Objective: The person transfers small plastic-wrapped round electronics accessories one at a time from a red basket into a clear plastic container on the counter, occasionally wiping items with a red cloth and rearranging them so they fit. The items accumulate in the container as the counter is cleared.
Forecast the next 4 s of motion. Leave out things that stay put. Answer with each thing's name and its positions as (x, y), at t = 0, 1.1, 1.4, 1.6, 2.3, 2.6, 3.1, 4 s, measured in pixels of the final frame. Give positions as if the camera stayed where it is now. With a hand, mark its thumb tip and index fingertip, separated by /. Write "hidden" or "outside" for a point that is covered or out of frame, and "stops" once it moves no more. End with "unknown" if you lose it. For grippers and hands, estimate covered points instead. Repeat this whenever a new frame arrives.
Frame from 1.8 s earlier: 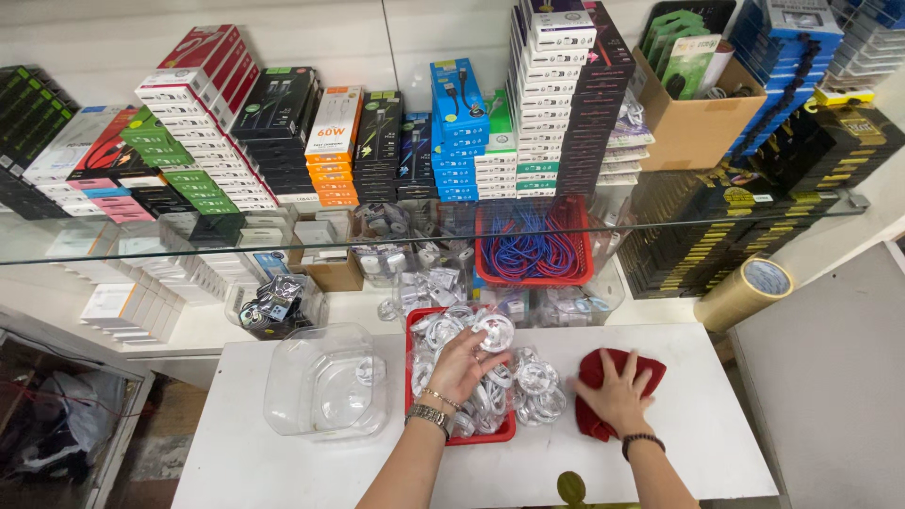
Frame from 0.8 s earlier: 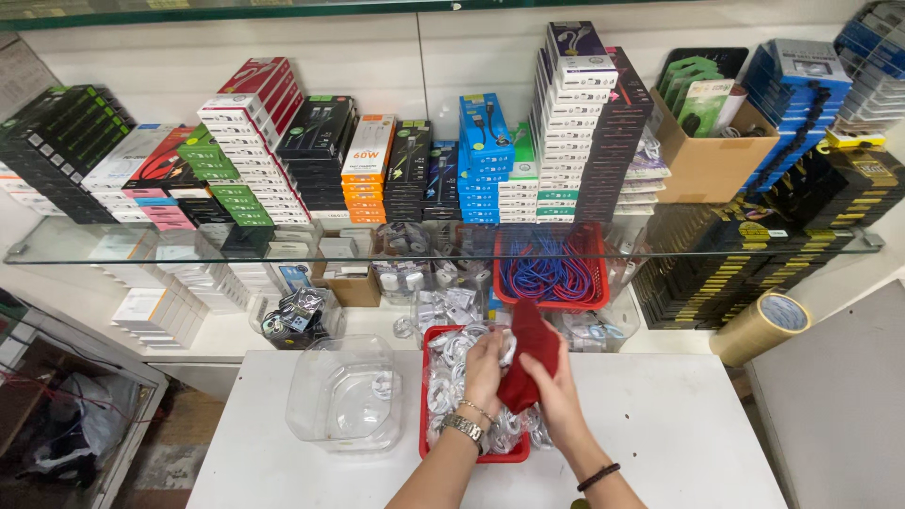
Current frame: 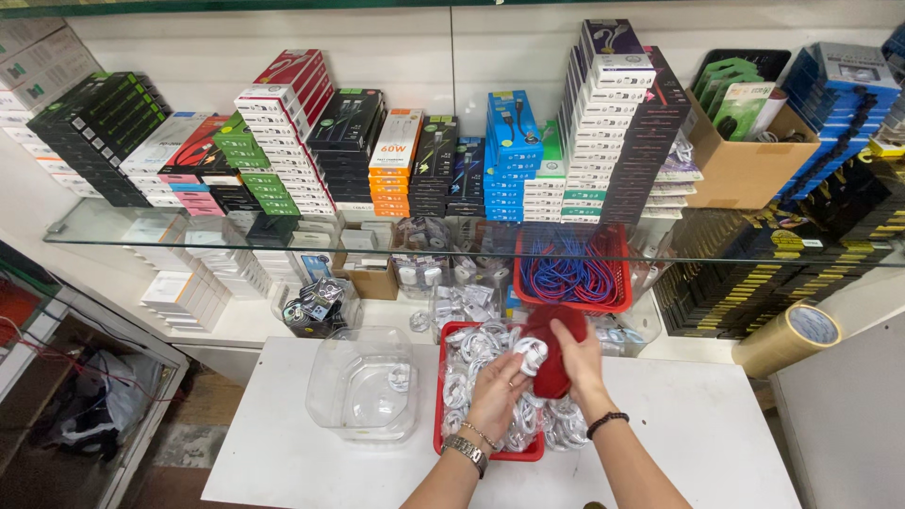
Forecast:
red cloth: (556, 346) (659, 384) (649, 423) (649, 423) (649, 423) (649, 423) (649, 423) (567, 365)
wrapped white coiled cable: (530, 353) (551, 361) (528, 360) (488, 338) (405, 378) (412, 379) (401, 377) (401, 377)
left hand: (518, 354)/(528, 348) (545, 347)/(539, 346) (520, 350)/(514, 347) (478, 331)/(474, 324) (400, 368)/(395, 367) (407, 370)/(395, 370) (504, 354)/(496, 360) (526, 363)/(536, 350)
right hand: (556, 317)/(564, 309) (657, 357)/(683, 361) (581, 365)/(606, 334) (491, 345)/(480, 318) (450, 345)/(443, 336) (482, 344)/(476, 332) (535, 395)/(537, 385) (558, 379)/(572, 350)

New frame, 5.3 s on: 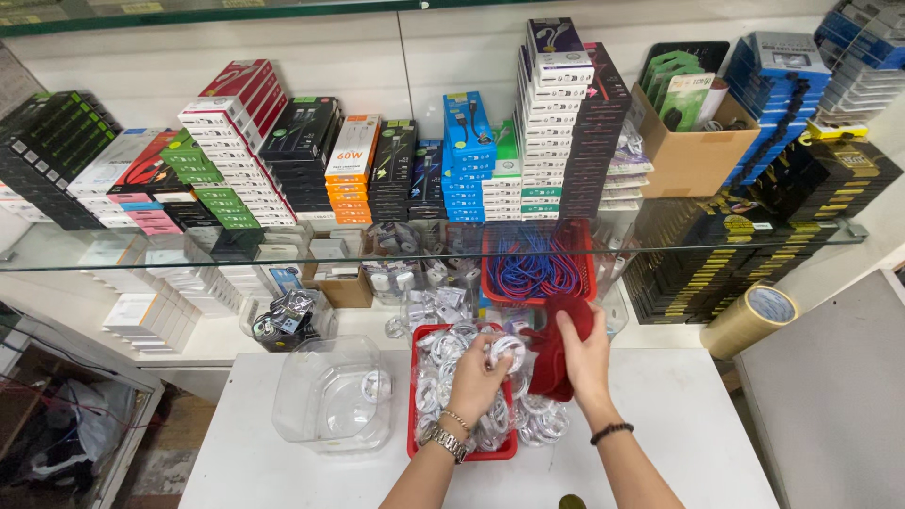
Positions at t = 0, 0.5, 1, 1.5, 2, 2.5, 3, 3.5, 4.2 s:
red cloth: (560, 346) (609, 381) (595, 406) (595, 406) (595, 406) (595, 406) (580, 357) (556, 331) (522, 351)
wrapped white coiled cable: (506, 353) (512, 357) (441, 332) (351, 374) (347, 379) stops
wrapped white coiled cable: hidden hidden hidden hidden hidden (450, 370) (477, 355) (500, 350) (498, 335)
left hand: (509, 361)/(501, 347) (511, 361)/(510, 355) (444, 336)/(432, 325) (341, 368)/(339, 369) (376, 335)/(367, 344) (467, 393)/(457, 373) (464, 350)/(477, 347) (493, 359)/(499, 340) (486, 349)/(495, 314)
right hand: (558, 315)/(570, 305) (605, 356)/(630, 347) (450, 330)/(444, 308) (392, 332)/(385, 323) (493, 325)/(495, 319) (558, 356)/(577, 330) (576, 359)/(594, 328) (548, 306)/(569, 287) (521, 329)/(528, 311)

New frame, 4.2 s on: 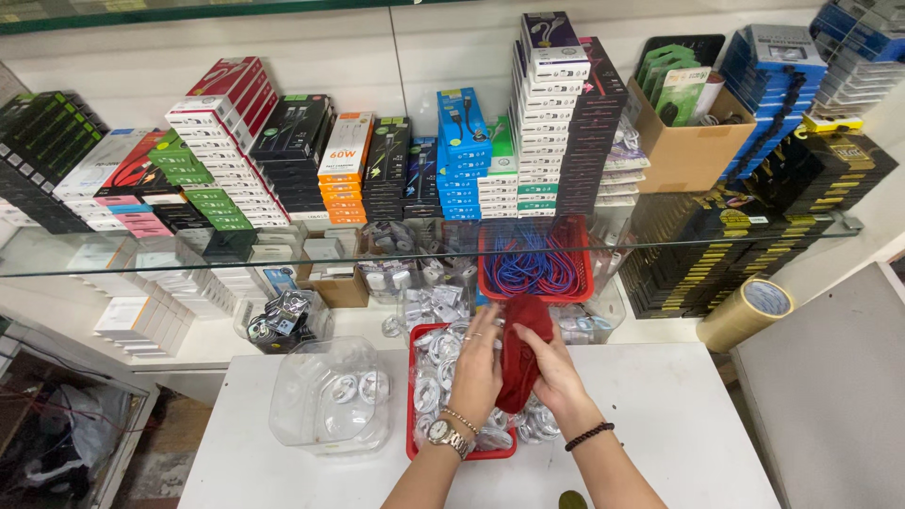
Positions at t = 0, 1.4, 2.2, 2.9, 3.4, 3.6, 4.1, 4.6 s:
red cloth: (522, 349) (612, 396) stops
clear plastic container: (331, 396) (331, 396) (331, 396) (296, 396) (295, 425) stops
wrapped white coiled cable: (498, 334) (463, 343) hidden hidden (308, 395) stops
left hand: (485, 348)/(493, 312) (477, 344)/(471, 336) (348, 365)/(342, 360) (343, 335)/(341, 347) (386, 355)/(384, 347) (388, 362)/(389, 355) (390, 373)/(386, 361) (386, 348)/(389, 343)
right hand: (520, 327)/(527, 309) (543, 335)/(562, 318) (366, 374)/(360, 358) (355, 381)/(364, 354) (391, 350)/(398, 333) (395, 362)/(406, 350) (396, 375)/(407, 345) (394, 348)/(397, 325)

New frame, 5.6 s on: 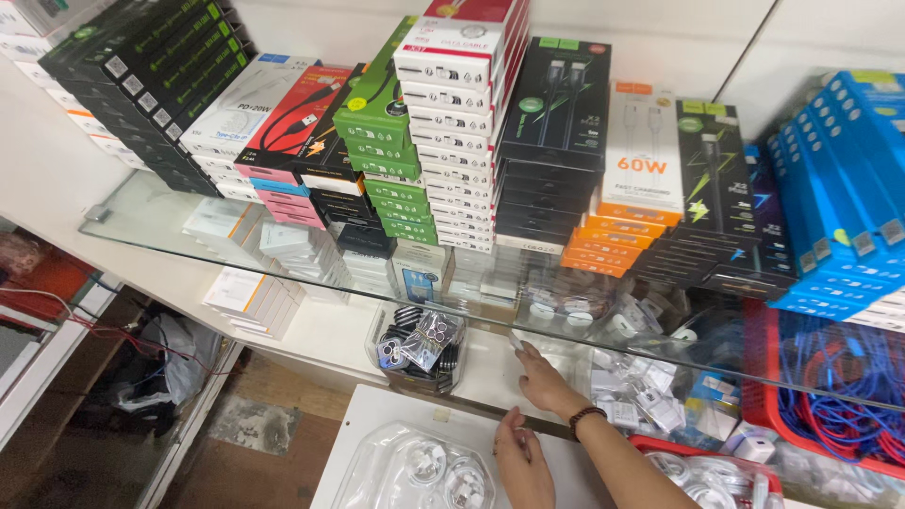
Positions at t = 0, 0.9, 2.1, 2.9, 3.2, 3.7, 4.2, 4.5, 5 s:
red cloth: outside outside outside (667, 452) (783, 461) outside outside stops
clear plastic container: (417, 475) (457, 476) (469, 496) (469, 496) (469, 496) (469, 496) (469, 496) (469, 496) (477, 489)
wrapped white coiled cable: (516, 341) (718, 474) outside outside (726, 495) outside (555, 453) (474, 458) (469, 444)
left hand: (528, 429)/(515, 407) (531, 449)/(507, 406) (715, 497)/(705, 451) (629, 428)/(642, 413) (645, 419)/(659, 411) (702, 453)/(696, 434) (519, 404)/(506, 384) (446, 417)/(445, 410) (468, 456)/(452, 433)
right hand: (521, 376)/(512, 346) (679, 428)/(672, 396) (707, 493)/(738, 455) (642, 462)/(679, 428) (751, 408)/(780, 385) (868, 500)/outside (547, 414)/(539, 378) (489, 419)/(482, 398) (489, 456)/(483, 436)

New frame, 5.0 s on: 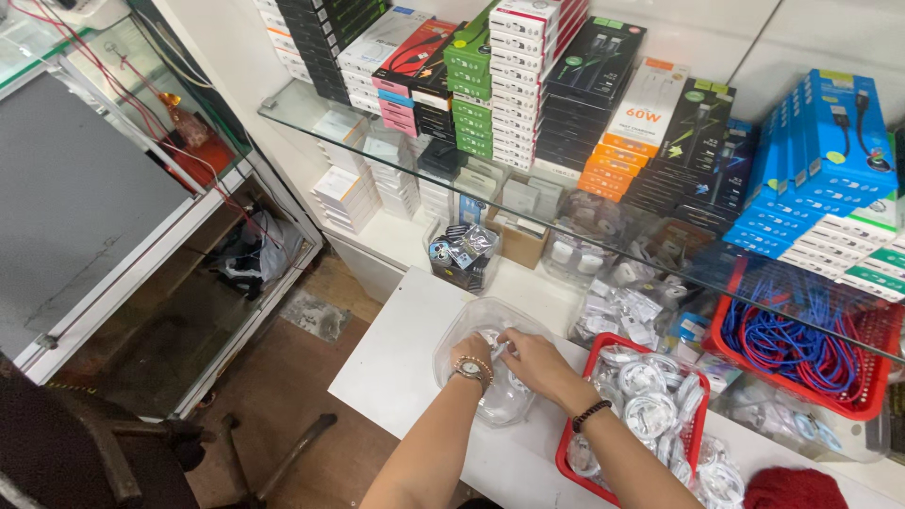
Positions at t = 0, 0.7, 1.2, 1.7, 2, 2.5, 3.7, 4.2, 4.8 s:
red cloth: (796, 491) (796, 491) (796, 491) (796, 491) (796, 491) (809, 484) (894, 508) outside outside
clear plastic container: (491, 362) (490, 360) (511, 371) (501, 365) stops
wrapped white coiled cable: (491, 341) (499, 338) (519, 352) stops
wrapped white coiled cable: hidden hidden hidden hidden (605, 367) (653, 397) (728, 419) (542, 322) (473, 357)
left hand: (486, 363)/(477, 343) (487, 331)/(488, 320) (508, 345)/(500, 342) (627, 365)/(611, 360) (622, 399)/(605, 370) (636, 377)/(628, 356) (702, 389)/(710, 381) (539, 307)/(538, 294) (477, 347)/(464, 360)
right hand: (504, 355)/(503, 341) (513, 333)/(506, 314) (533, 328)/(526, 317) (630, 403)/(646, 373) (741, 412)/(770, 397) (792, 481)/(837, 454) (833, 466)/(883, 478) (651, 361)/(653, 337) (533, 345)/(528, 330)

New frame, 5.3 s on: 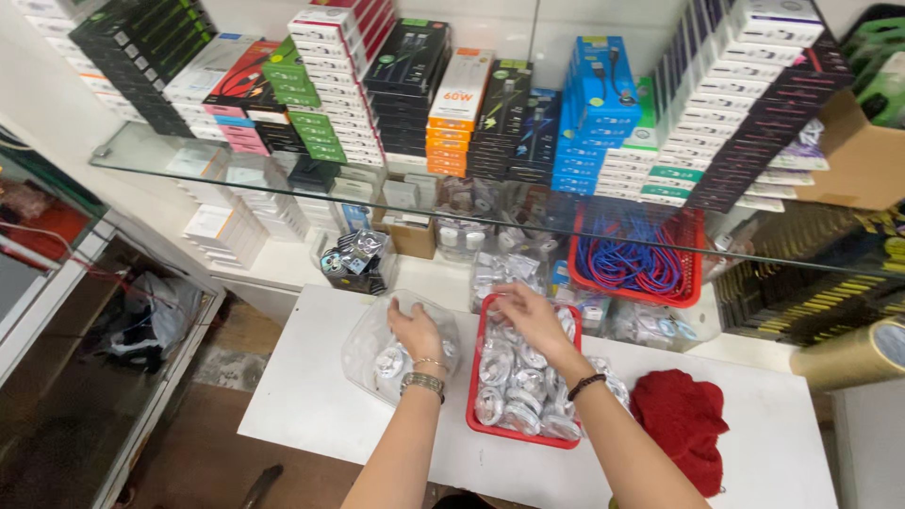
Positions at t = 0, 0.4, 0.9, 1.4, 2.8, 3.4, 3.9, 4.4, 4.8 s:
red cloth: (680, 424) (676, 416) (665, 356) (638, 328) (676, 407) (676, 407) (676, 407) (676, 407) (693, 429)
clear plastic container: (400, 351) (394, 348) (394, 348) (394, 348) (394, 348) (424, 341) (427, 345) (401, 348) (392, 350)
wrapped white coiled cable: hidden (504, 318) (542, 312) (579, 319) (484, 280) (405, 366) (421, 394) hidden hidden
left hand: (413, 297)/(388, 291) (530, 350)/(518, 327) (539, 312)/(531, 299) (570, 313)/(573, 303) (454, 315)/(453, 281) (367, 340)/(374, 324) (364, 353)/(374, 331) (457, 310)/(460, 301) (585, 371)/(588, 365)
right hand: (497, 297)/(492, 289) (623, 384)/(662, 358) (648, 364)/(666, 322) (633, 294)/(638, 290) (491, 284)/(489, 264) (409, 369)/(391, 355) (421, 389)/(419, 389) (474, 312)/(463, 304) (627, 374)/(643, 368)

